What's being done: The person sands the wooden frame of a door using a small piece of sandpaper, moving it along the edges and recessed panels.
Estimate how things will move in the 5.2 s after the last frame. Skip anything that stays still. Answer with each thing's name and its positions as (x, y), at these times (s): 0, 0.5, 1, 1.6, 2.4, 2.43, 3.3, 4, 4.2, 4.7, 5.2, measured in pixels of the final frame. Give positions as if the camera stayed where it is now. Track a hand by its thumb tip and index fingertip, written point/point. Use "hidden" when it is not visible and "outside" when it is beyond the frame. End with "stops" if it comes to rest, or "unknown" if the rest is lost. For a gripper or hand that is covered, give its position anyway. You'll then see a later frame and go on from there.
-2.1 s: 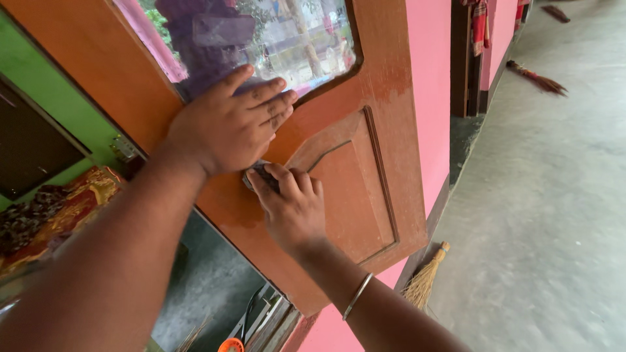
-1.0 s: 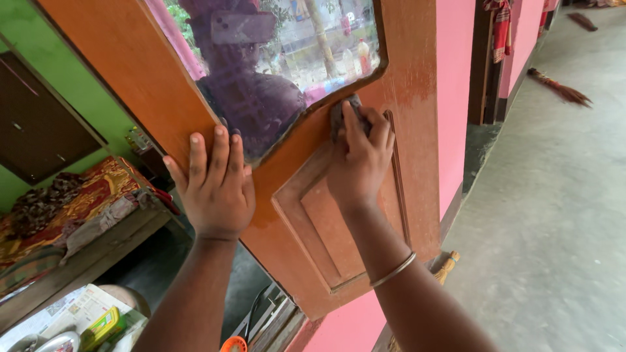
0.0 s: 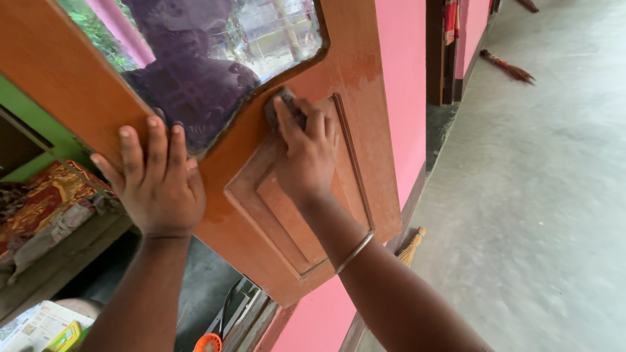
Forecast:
small dark gray sanding pad: (283, 108) (276, 119) (322, 82) (356, 105) (350, 73) (350, 68) (358, 27) (335, 4) (334, 22) (332, 16) (323, 11)
left hand: (188, 160)/(176, 130) (182, 165)/(170, 139) (210, 165)/(190, 137) (309, 126)/(293, 93) (310, 120)/(292, 93) (312, 117)/(294, 89) (322, 88)/(317, 50) (314, 75)/(297, 28) (315, 76)/(299, 31) (318, 68)/(302, 19) (318, 68)/(291, 17)
right hand: (281, 137)/(269, 105) (290, 150)/(271, 117) (326, 117)/(318, 78) (358, 122)/(348, 95) (358, 89)/(355, 58) (359, 87)/(356, 57) (368, 34)/(362, 11) (352, 17)/(335, 0) (351, 32)/(334, 16) (351, 28)/(330, 11) (333, 34)/(332, 23)

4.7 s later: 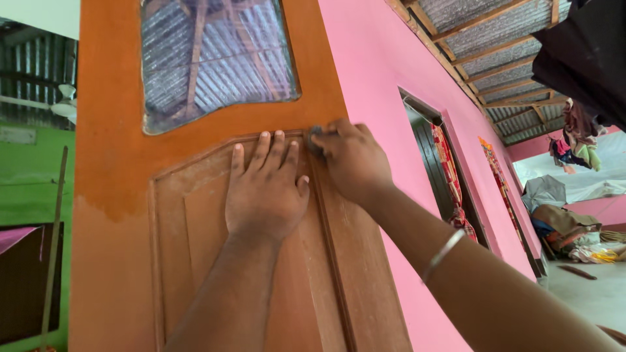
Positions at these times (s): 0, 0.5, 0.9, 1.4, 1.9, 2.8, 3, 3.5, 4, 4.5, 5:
small dark gray sanding pad: (315, 140) (306, 134) (304, 129) (313, 135) (337, 141) (352, 171) (340, 148) (315, 157) (307, 169) (309, 151) (309, 132)
left hand: (302, 179)/(291, 141) (303, 180)/(281, 137) (302, 177)/(282, 135) (300, 178)/(289, 141) (300, 183)/(300, 155) (285, 175)/(275, 149) (284, 177)/(275, 152) (283, 176)/(272, 151) (285, 172)/(274, 150) (283, 175)/(272, 147) (278, 174)/(262, 143)
right hand: (332, 149)/(314, 137) (315, 150)/(316, 147) (314, 150)/(314, 146) (322, 153)/(307, 146) (352, 156)/(329, 144) (370, 185)/(347, 171) (356, 159)/(336, 149) (323, 177)/(308, 164) (322, 189)/(322, 178) (316, 170)/(315, 170) (314, 149)/(307, 146)

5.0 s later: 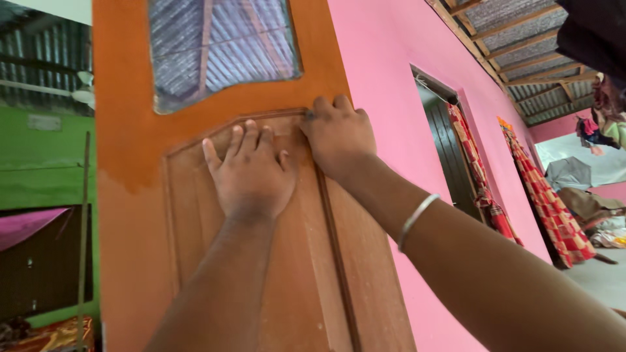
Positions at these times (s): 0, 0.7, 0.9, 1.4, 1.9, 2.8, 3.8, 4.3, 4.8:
small dark gray sanding pad: (309, 116) (294, 122) (289, 124) hidden hidden hidden (172, 161) (223, 131) (188, 153)
left hand: (280, 156)/(265, 128) (237, 176)/(213, 138) (237, 174)/(212, 138) (234, 175)/(211, 138) (202, 182)/(191, 151) (178, 183)/(160, 157) (173, 181)/(158, 158) (170, 188)/(158, 161) (166, 198)/(152, 167)
right hand: (314, 133)/(308, 130) (254, 135)/(250, 126) (302, 126)/(291, 119) (247, 126)/(253, 125) (296, 120)/(298, 116) (224, 143)/(229, 138) (185, 163)/(183, 162) (228, 132)/(227, 130) (193, 153)/(199, 154)

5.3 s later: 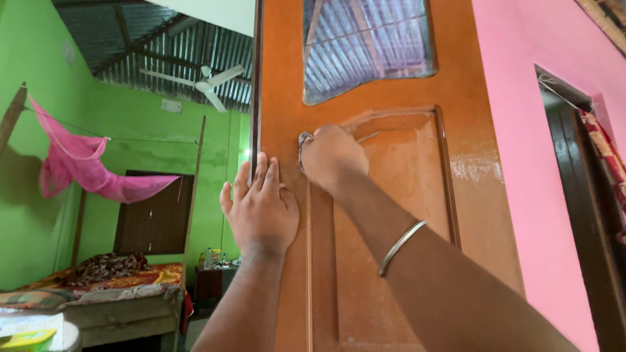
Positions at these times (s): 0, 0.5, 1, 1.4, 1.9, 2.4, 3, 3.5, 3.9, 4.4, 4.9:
small dark gray sanding pad: (304, 145) (305, 146) (297, 140) (298, 168) (286, 173) (274, 164) (269, 161) (273, 137) (267, 136) (264, 161) (271, 160)
left hand: (280, 188)/(274, 160) (274, 183)/(265, 160) (269, 178)/(264, 165) (272, 178)/(267, 163) (267, 183)/(266, 167) (267, 187)/(266, 167) (264, 185)/(266, 169) (263, 182)/(266, 170) (263, 182)/(267, 171) (257, 182)/(262, 176) (257, 184)/(262, 178)
right hand: (307, 136)/(318, 150) (308, 152)/(309, 142) (308, 148)/(302, 145) (308, 173)/(301, 170) (293, 183)/(291, 183) (280, 177)/(280, 171) (280, 168)/(276, 165) (282, 151)/(279, 147) (278, 145)/(278, 143) (278, 173)/(275, 169) (279, 174)/(278, 170)

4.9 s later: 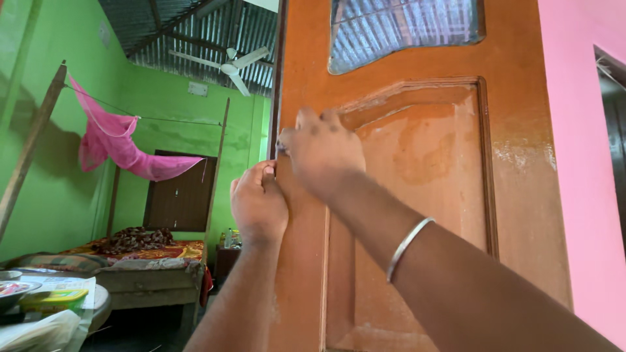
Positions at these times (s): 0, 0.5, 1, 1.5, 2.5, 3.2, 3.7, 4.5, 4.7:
small dark gray sanding pad: (281, 147) (304, 155) (315, 181) (313, 159) (296, 190) (283, 170) (280, 167) (312, 191) (330, 171)
left hand: (267, 170)/(272, 166) (269, 172)/(274, 167) (270, 171)/(275, 167) (269, 173)/(274, 169) (278, 200)/(276, 197) (279, 200)/(282, 197) (279, 197)/(284, 195) (278, 201)/(272, 193) (280, 204)/(269, 179)
right hand: (288, 161)/(288, 157) (313, 164)/(311, 161) (323, 195)/(318, 180) (317, 171)/(322, 161) (304, 206)/(295, 193) (295, 185)/(292, 178) (292, 178)/(292, 172) (325, 207)/(314, 197) (344, 179)/(340, 173)

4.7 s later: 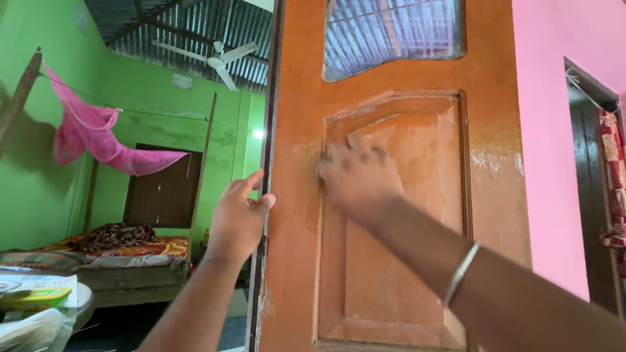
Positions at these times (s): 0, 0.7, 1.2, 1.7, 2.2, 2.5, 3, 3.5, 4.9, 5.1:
small dark gray sanding pad: (322, 166) (322, 154) (349, 116) (387, 116) (425, 116) (421, 131) (420, 145) (424, 155) (422, 163) (421, 175)
left hand: (271, 197)/(260, 173) (271, 193)/(266, 171) (269, 195)/(265, 174) (276, 197)/(272, 174) (361, 190)/(360, 167) (350, 195)/(348, 170) (400, 211)/(393, 151) (402, 215)/(395, 154) stops
right hand: (335, 175)/(330, 169) (330, 174)/(331, 171) (358, 121)/(354, 115) (354, 128)/(360, 122) (426, 125)/(433, 117) (427, 134)/(429, 132) (427, 148)/(420, 146) (427, 166)/(421, 163) (430, 170)/(431, 174) (427, 178)/(428, 183)

